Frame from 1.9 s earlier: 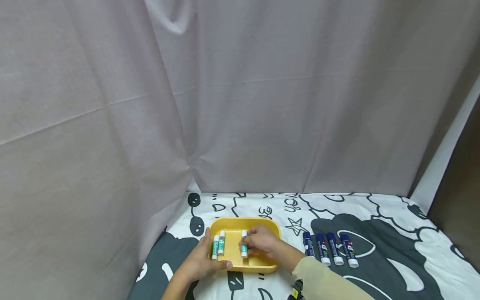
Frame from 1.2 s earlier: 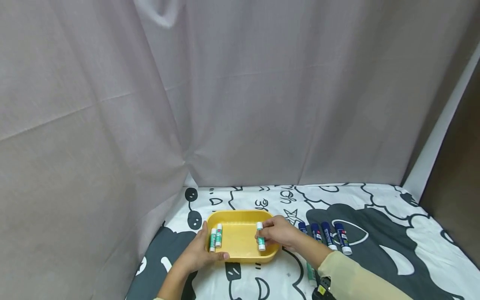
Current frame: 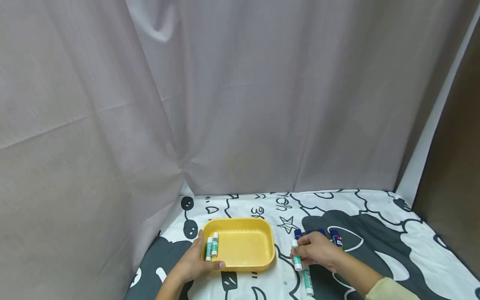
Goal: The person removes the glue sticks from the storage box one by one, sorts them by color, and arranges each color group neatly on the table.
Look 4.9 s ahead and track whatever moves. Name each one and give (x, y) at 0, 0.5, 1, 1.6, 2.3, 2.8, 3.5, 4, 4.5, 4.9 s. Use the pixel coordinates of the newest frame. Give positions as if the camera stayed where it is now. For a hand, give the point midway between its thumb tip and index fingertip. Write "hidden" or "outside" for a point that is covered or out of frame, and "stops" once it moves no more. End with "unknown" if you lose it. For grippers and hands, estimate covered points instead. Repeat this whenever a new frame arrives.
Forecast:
green and white glue stick: (296, 256) (312, 268) (320, 278) (323, 282) (323, 283) (319, 276) stops
right hand: (298, 249) (313, 262) (323, 271) (327, 272) (325, 266) (305, 255) (272, 236) (256, 237) (246, 237) (235, 238)

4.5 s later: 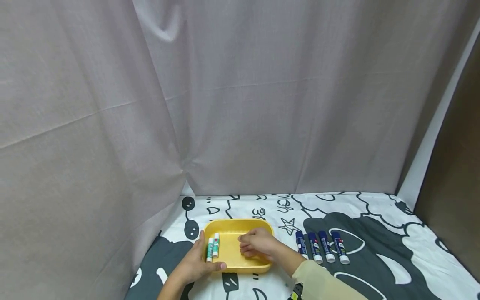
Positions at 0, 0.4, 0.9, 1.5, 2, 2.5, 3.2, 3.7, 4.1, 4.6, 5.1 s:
green and white glue stick: (216, 245) (216, 245) (216, 245) (216, 243) (214, 243) (215, 243) (229, 241) (248, 239) (266, 239) (290, 244) (309, 254)
right hand: (247, 238) (237, 239) (230, 239) (224, 240) (221, 241) (222, 243) (235, 241) (254, 238) (271, 235) (295, 240) (315, 250)

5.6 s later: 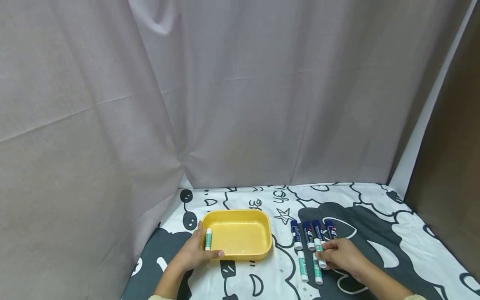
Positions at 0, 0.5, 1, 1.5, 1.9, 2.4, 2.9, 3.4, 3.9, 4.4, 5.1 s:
green and white glue stick: (319, 253) (331, 266) stops
right hand: (325, 251) (335, 265) (336, 267) (326, 248) (299, 236) (269, 225) (250, 228) (234, 232) (227, 233) (217, 237) (214, 237)

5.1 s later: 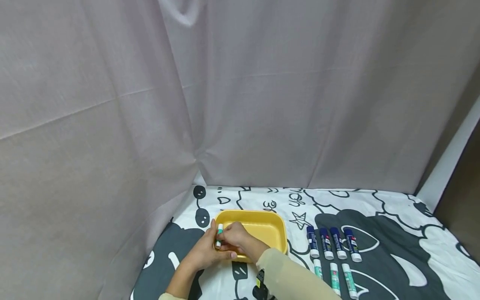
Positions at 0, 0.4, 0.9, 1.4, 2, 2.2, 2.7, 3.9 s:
green and white glue stick: (219, 235) (229, 233) (250, 232) (275, 235) (296, 236) (302, 238) (325, 249) hidden
right hand: (225, 237) (235, 234) (256, 233) (280, 236) (301, 235) (308, 236) (330, 246) unknown

